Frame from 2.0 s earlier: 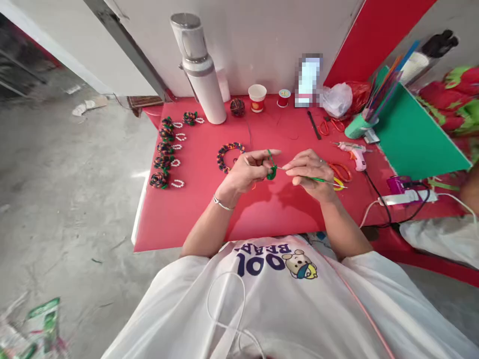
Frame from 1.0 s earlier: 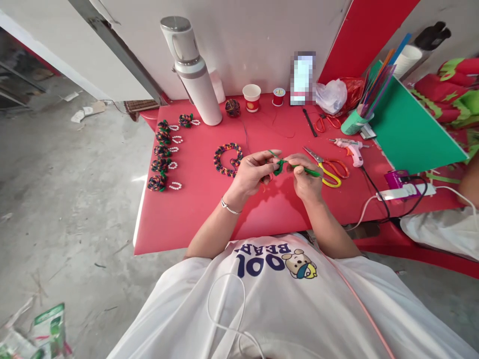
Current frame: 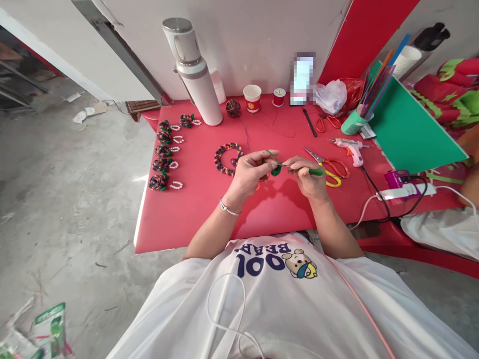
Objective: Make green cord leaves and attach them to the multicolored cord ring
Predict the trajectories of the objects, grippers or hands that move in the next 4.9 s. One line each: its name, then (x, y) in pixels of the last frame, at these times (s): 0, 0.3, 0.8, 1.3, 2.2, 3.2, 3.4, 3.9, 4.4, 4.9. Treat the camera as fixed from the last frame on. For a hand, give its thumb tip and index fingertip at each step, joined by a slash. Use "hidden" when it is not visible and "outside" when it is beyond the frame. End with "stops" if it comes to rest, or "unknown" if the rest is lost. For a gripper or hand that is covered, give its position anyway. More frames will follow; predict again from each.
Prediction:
green cord leaf: (276, 170) (277, 168) (276, 167) (276, 168) (275, 172) (271, 178) (272, 175) (274, 173) (278, 170) (276, 170)
green-handled crochet hook: (311, 172) (314, 173) (314, 174) (312, 178) (301, 185) (316, 173) (317, 173) (313, 169) (307, 174) (304, 172)
left hand: (280, 163)/(278, 153) (281, 163)/(279, 154) (277, 166)/(277, 153) (275, 166)/(276, 154) (280, 168)/(278, 155) (274, 177)/(281, 167) (277, 177)/(282, 167) (279, 176)/(284, 166) (282, 176)/(281, 159) (282, 178)/(280, 162)
right hand: (301, 171)/(289, 169) (300, 173)/(290, 171) (297, 172)/(288, 170) (291, 174)/(285, 173) (280, 183)/(276, 172) (292, 177)/(286, 177) (293, 177)/(287, 177) (298, 173)/(288, 175) (292, 170)/(286, 164) (292, 166)/(285, 163)

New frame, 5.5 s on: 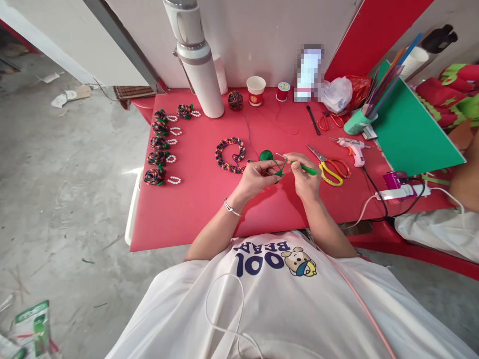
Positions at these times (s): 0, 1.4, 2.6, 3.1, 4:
green cord leaf: (280, 173) (288, 175) (256, 196) (255, 194) (229, 192)
green-handled crochet hook: (307, 169) (311, 181) (291, 206) (300, 185) hidden
green cord ball: (266, 157) (266, 157) (266, 157) (266, 157) (282, 132)
left hand: (283, 180)/(284, 164) (240, 169)/(241, 170) (260, 185)/(259, 183) (259, 182)/(258, 183) (237, 177)/(232, 176)
right hand: (292, 162)/(287, 159) (300, 170)/(291, 171) (276, 199)/(269, 201) (284, 174)/(282, 173) (279, 143)/(275, 128)

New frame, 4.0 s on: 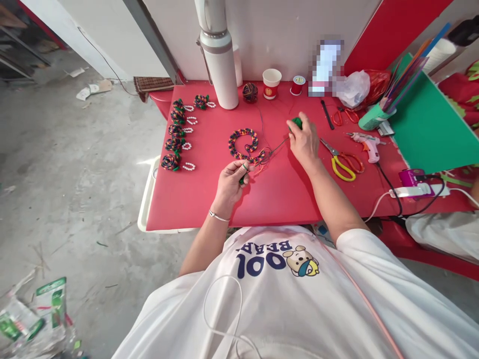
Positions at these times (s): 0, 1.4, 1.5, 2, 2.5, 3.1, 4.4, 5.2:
green cord leaf: (242, 178) (254, 157) (250, 159) (251, 155) (256, 162) (263, 168) (265, 161) (266, 158)
green cord ball: (296, 124) (332, 127) stops
yellow and orange scissors: (341, 161) (338, 161) (337, 160) (292, 183) (290, 177) (295, 173) (334, 162) (334, 162)
left hand: (252, 164)/(246, 164) (263, 146)/(257, 147) (259, 145)/(252, 147) (255, 144)/(249, 148) (261, 149)/(252, 155) (271, 163)/(264, 163) (272, 155)/(267, 154) (270, 150)/(264, 155)
right hand: (292, 136)/(289, 120) (336, 169)/(344, 150) (335, 166)/(346, 148) (299, 179)/(272, 179) (294, 168)/(271, 173) (302, 155)/(277, 172) (266, 145)/(267, 155) (269, 158)/(266, 148)

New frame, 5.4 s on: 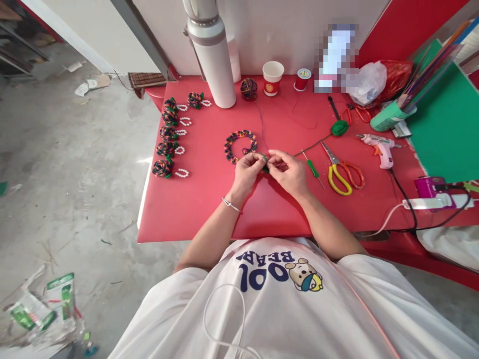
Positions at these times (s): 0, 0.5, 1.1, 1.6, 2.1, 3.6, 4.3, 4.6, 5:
left hand: (270, 157)/(263, 162) (268, 156)/(265, 158) (269, 154)/(266, 161) (277, 166)/(273, 162) (278, 166)/(275, 163) (272, 162)/(270, 161) (273, 167)/(274, 169) (272, 163)/(272, 167) (266, 163)/(269, 154)
right hand: (269, 163)/(266, 152) (269, 161)/(265, 158) (275, 153)/(276, 160) (290, 144)/(289, 151) (302, 136)/(304, 146) (275, 157)/(272, 148) (278, 157)/(272, 158) (280, 155)/(275, 157) (277, 152)/(279, 166)

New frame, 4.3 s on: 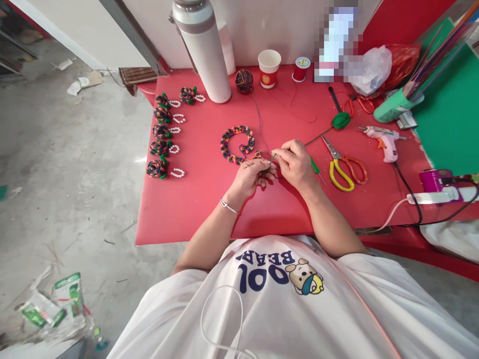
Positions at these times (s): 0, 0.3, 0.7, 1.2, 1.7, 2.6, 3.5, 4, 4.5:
green cord leaf: (269, 165) (269, 163) (263, 156) (266, 155) (267, 159) (268, 159) (263, 158) (259, 159) (260, 164)
left hand: (271, 165)/(273, 166) (269, 160)/(271, 164) (264, 160)/(267, 150) (260, 158)/(260, 147) (262, 156)/(266, 154) (262, 159)/(269, 158) (273, 162)/(264, 156) (259, 146)/(253, 164) (267, 149)/(261, 158)
right hand: (277, 153)/(270, 155) (278, 152)/(273, 153) (275, 148)/(278, 162) (270, 153)/(269, 158) (267, 156)/(265, 154) (267, 162)/(268, 166) (263, 157)/(265, 170) (257, 165)/(259, 174) (257, 164)/(260, 175)

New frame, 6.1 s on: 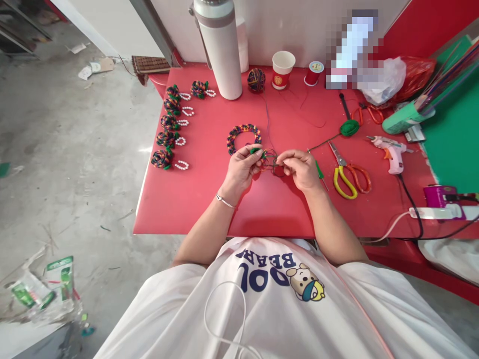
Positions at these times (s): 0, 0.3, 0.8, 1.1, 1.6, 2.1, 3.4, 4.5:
green cord leaf: (257, 152) (263, 156) (265, 159) (261, 155) (265, 156) (269, 160) (259, 156) (246, 162)
left hand: (267, 151)/(260, 147) (274, 156)/(266, 155) (275, 159)/(267, 158) (271, 154)/(262, 154) (273, 154)/(266, 157) (271, 150)/(265, 156) (263, 158)/(260, 156) (254, 143)/(250, 148)
right hand: (281, 155)/(276, 159) (276, 151)/(275, 147) (308, 136)/(304, 137) (293, 141)/(294, 144) (276, 154)/(275, 158) (269, 163)/(272, 172) (280, 147)/(275, 152) (289, 143)/(285, 143)

